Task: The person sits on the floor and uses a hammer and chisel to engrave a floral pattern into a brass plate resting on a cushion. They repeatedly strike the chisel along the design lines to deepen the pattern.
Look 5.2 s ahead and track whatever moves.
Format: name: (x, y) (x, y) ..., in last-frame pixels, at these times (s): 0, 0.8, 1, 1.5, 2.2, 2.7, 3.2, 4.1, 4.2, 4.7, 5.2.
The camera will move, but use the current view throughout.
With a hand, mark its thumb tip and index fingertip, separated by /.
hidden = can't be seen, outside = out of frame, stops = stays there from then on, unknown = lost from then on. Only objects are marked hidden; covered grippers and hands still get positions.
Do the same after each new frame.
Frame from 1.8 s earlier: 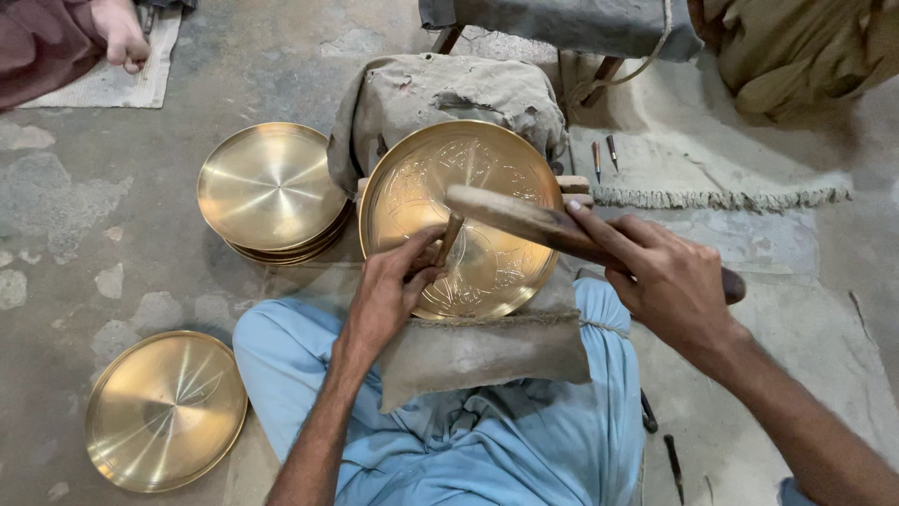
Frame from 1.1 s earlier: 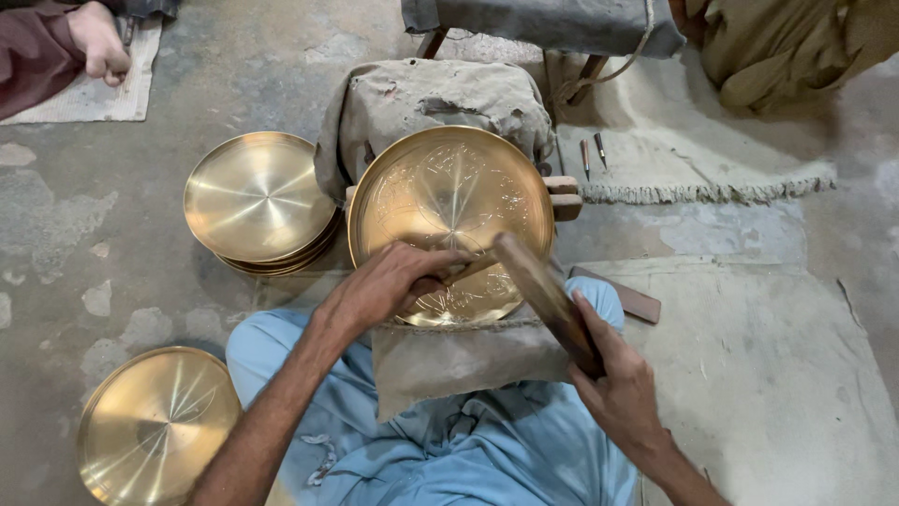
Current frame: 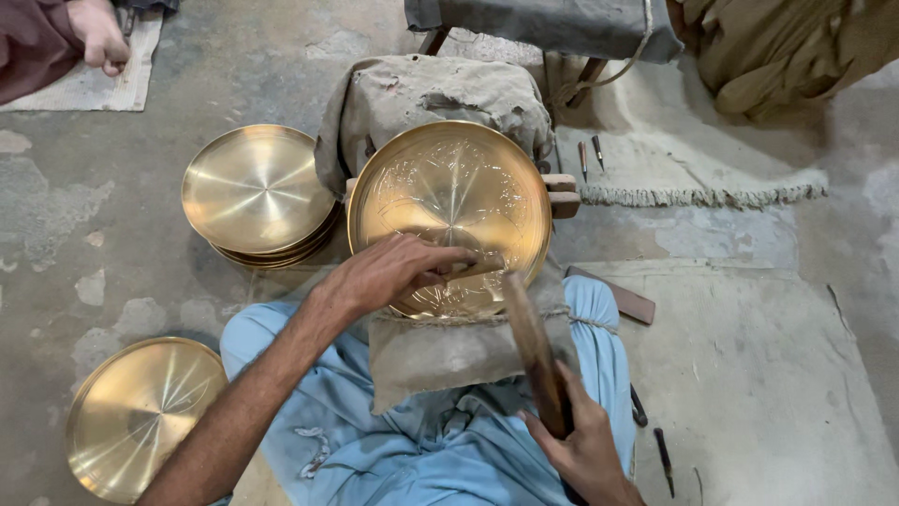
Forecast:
long wooden mallet stick: (546, 387) (540, 384) (549, 388) (553, 347) (563, 229) (540, 191) (559, 218) (539, 186) (562, 204) (546, 187) (560, 191)
small engraving chisel: (472, 267) (474, 288) (474, 288) (466, 263) (438, 239) (412, 232) (435, 239) (424, 237) (418, 238) (400, 246) (407, 250)
left hand: (435, 275)/(470, 250) (436, 281)/(474, 272) (436, 279)/(475, 270) (423, 270)/(458, 247) (425, 267)/(432, 223) (414, 259)/(408, 220) (430, 269)/(434, 219) (417, 270)/(415, 225) (415, 270)/(412, 224) (413, 271)/(390, 237) (420, 274)/(401, 237)
right hand: (521, 412)/(554, 357) (515, 420)/(541, 381) (520, 415)/(552, 378) (539, 384)/(561, 350) (583, 263)/(576, 197) (565, 224)/(538, 152) (592, 255)/(567, 187) (577, 242)/(552, 165) (575, 217)/(525, 176) (546, 185)/(482, 161) (562, 195)/(498, 169)

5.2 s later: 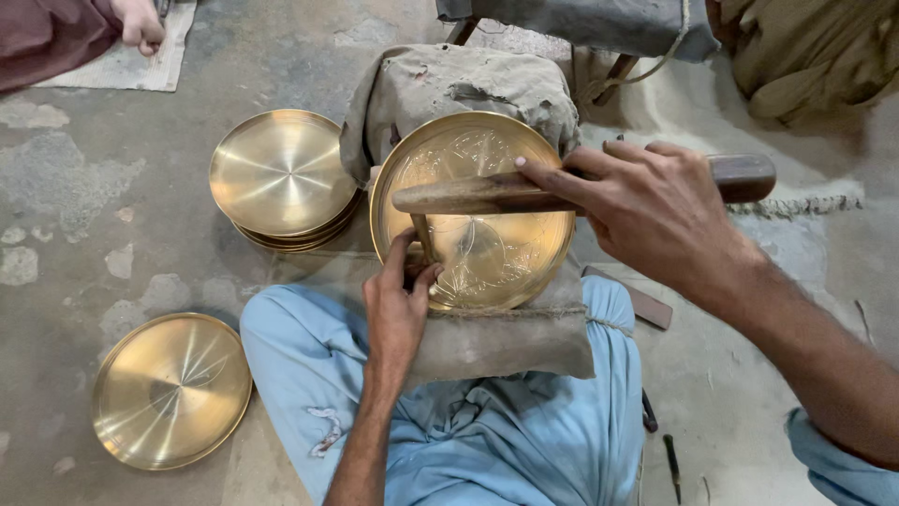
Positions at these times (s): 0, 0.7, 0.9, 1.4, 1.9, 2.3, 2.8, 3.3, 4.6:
long wooden mallet stick: (583, 188) (600, 204) (596, 203) (566, 190) (564, 190) (564, 196) (581, 236) (622, 301) (595, 224)
small engraving chisel: (424, 240) (425, 237) (423, 236) (429, 237) (429, 235) (439, 237) (462, 246) (489, 265) (419, 238)
left hand: (436, 265)/(419, 228) (437, 263)/(417, 222) (436, 262)/(416, 224) (435, 264)/(422, 225) (440, 264)/(421, 226) (438, 267)/(428, 223) (449, 274)/(456, 225) (438, 290)/(481, 251) (433, 263)/(411, 226)
right hand: (584, 193)/(521, 164) (615, 216)/(561, 177) (607, 210)/(549, 178) (578, 214)/(538, 165) (578, 221)/(542, 157) (589, 222)/(557, 163) (604, 277)/(602, 210) (605, 330)/(638, 274) (606, 239)/(558, 200)

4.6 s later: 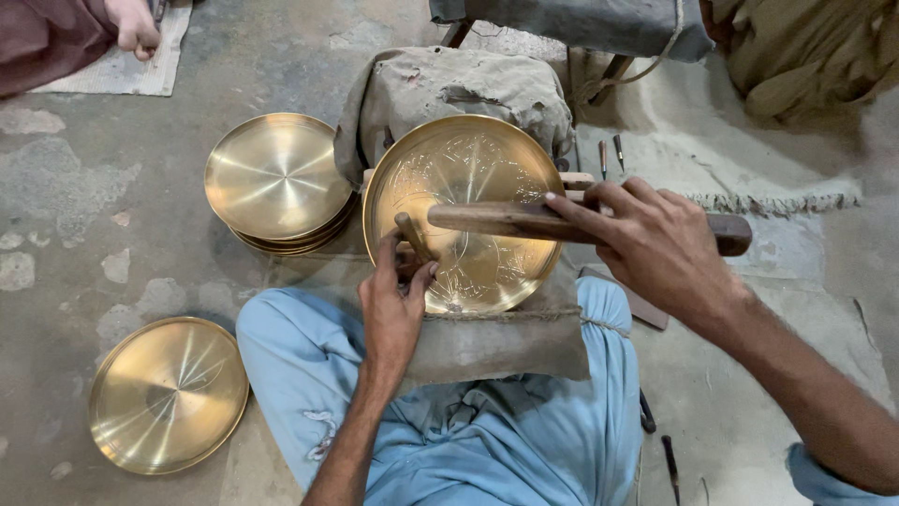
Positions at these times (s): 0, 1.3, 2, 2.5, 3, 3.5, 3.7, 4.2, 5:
long wooden mallet stick: (590, 225) (575, 202) (569, 208) (586, 255) (629, 329) (598, 311) (588, 305) (592, 286) (575, 204)
small engraving chisel: (414, 240) (421, 246) (436, 243) (469, 251) (489, 272) (481, 258) (480, 261) (475, 253) (428, 244)
left hand: (429, 265)/(407, 229) (433, 272)/(410, 236) (439, 273)/(427, 233) (453, 280)/(463, 236) (449, 285)/(485, 255) (449, 282)/(481, 243) (446, 287)/(480, 246) (451, 281)/(473, 236) (435, 274)/(422, 235)
right hand: (602, 240)/(552, 201) (582, 204)/(532, 175) (586, 224)/(549, 179) (608, 292)/(604, 227) (608, 340)/(645, 293) (602, 355)/(615, 290) (605, 351)/(601, 288) (608, 323)/(594, 255) (592, 206)/(525, 178)

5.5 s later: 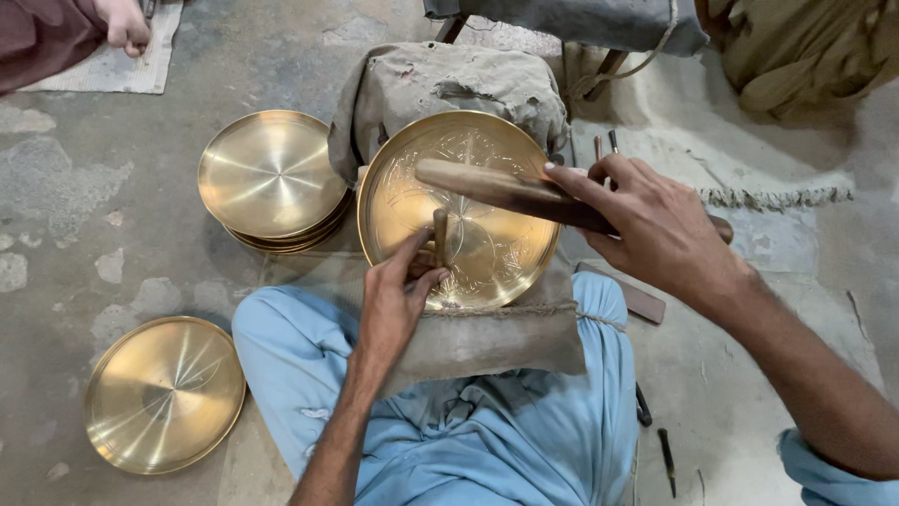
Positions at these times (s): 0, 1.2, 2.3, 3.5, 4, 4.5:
long wooden mallet stick: (573, 202) (548, 189) (562, 188) (574, 221) (596, 297) (602, 300)
small engraving chisel: (440, 239) (405, 257) (422, 248) (458, 249) (485, 268) (484, 260)
left hand: (445, 273)/(432, 226) (432, 278)/(401, 258) (439, 272)/(418, 240) (446, 280)/(451, 236) (458, 293)/(483, 252) (455, 289)/(472, 247)
right hand: (587, 230)/(553, 168) (543, 203)/(476, 175) (577, 201)/(523, 153) (602, 273)/(586, 198) (606, 327)/(598, 265) (610, 332)/(603, 270)

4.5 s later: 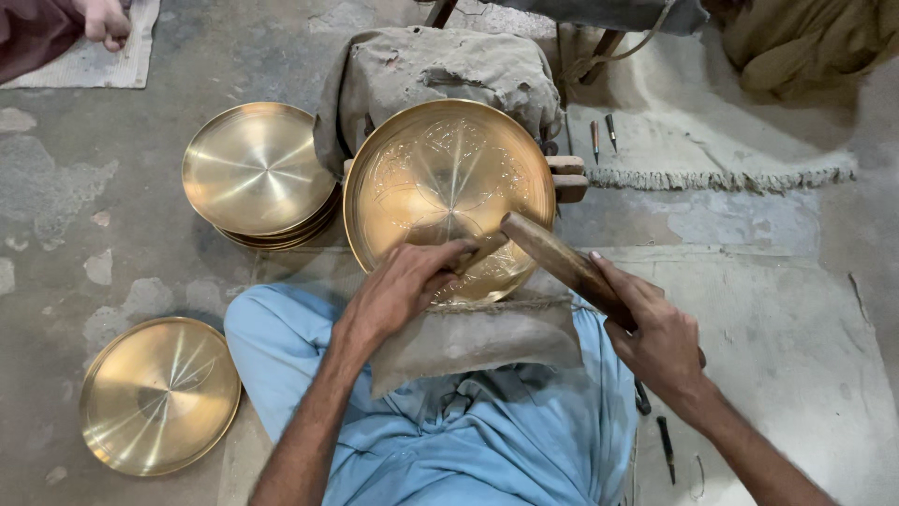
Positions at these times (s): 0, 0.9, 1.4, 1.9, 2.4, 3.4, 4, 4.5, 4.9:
long wooden mallet stick: (600, 290) (578, 191) (564, 170) (539, 172) (512, 182) (563, 207) (620, 243) (618, 229) (592, 210)
small engraving chisel: (479, 252) (414, 227) (406, 233) (397, 241) (397, 247) (467, 229) (482, 241) (465, 234) (461, 235)
left hand: (451, 282)/(467, 239) (426, 250)/(404, 216) (428, 252)/(400, 224) (425, 256)/(390, 238) (426, 259)/(391, 242) (456, 258)/(468, 210) (451, 263)/(475, 222) (449, 260)/(460, 211) (445, 261)/(455, 216)
right hand: (608, 321)/(600, 259) (586, 205)/(541, 170) (562, 172)/(484, 155) (539, 178)/(462, 160) (519, 194)/(455, 154) (592, 246)/(567, 179) (611, 277)/(640, 215) (611, 262)/(633, 195) (620, 259)/(614, 185)

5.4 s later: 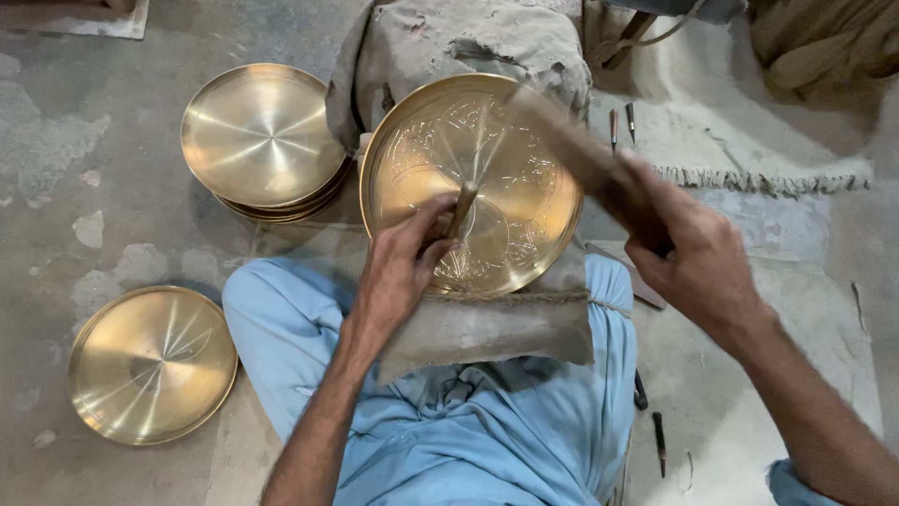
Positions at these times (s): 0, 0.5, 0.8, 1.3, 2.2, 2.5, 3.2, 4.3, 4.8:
long wooden mallet stick: (614, 190) (595, 182) (584, 162) (586, 162) (628, 239) (653, 282) (603, 217) (548, 160) (548, 168)
small engraving chisel: (459, 214) (415, 225) (412, 225) (428, 211) (495, 230) (505, 249) (410, 236) (421, 222) (417, 232)
left hand: (452, 243)/(458, 194) (437, 239)/(408, 216) (438, 240)/(406, 220) (444, 237)/(420, 201) (464, 258)/(492, 212) (458, 263)/(502, 229) (436, 246)/(401, 226) (444, 243)/(419, 217) (441, 250)/(418, 232)
right hand: (630, 239)/(633, 154) (612, 200)/(565, 154) (585, 164)/(524, 130) (578, 174)/(531, 125) (628, 266)/(650, 208) (620, 290)/(634, 260) (617, 240)/(589, 190) (565, 161)/(510, 120) (569, 174)/(506, 131)

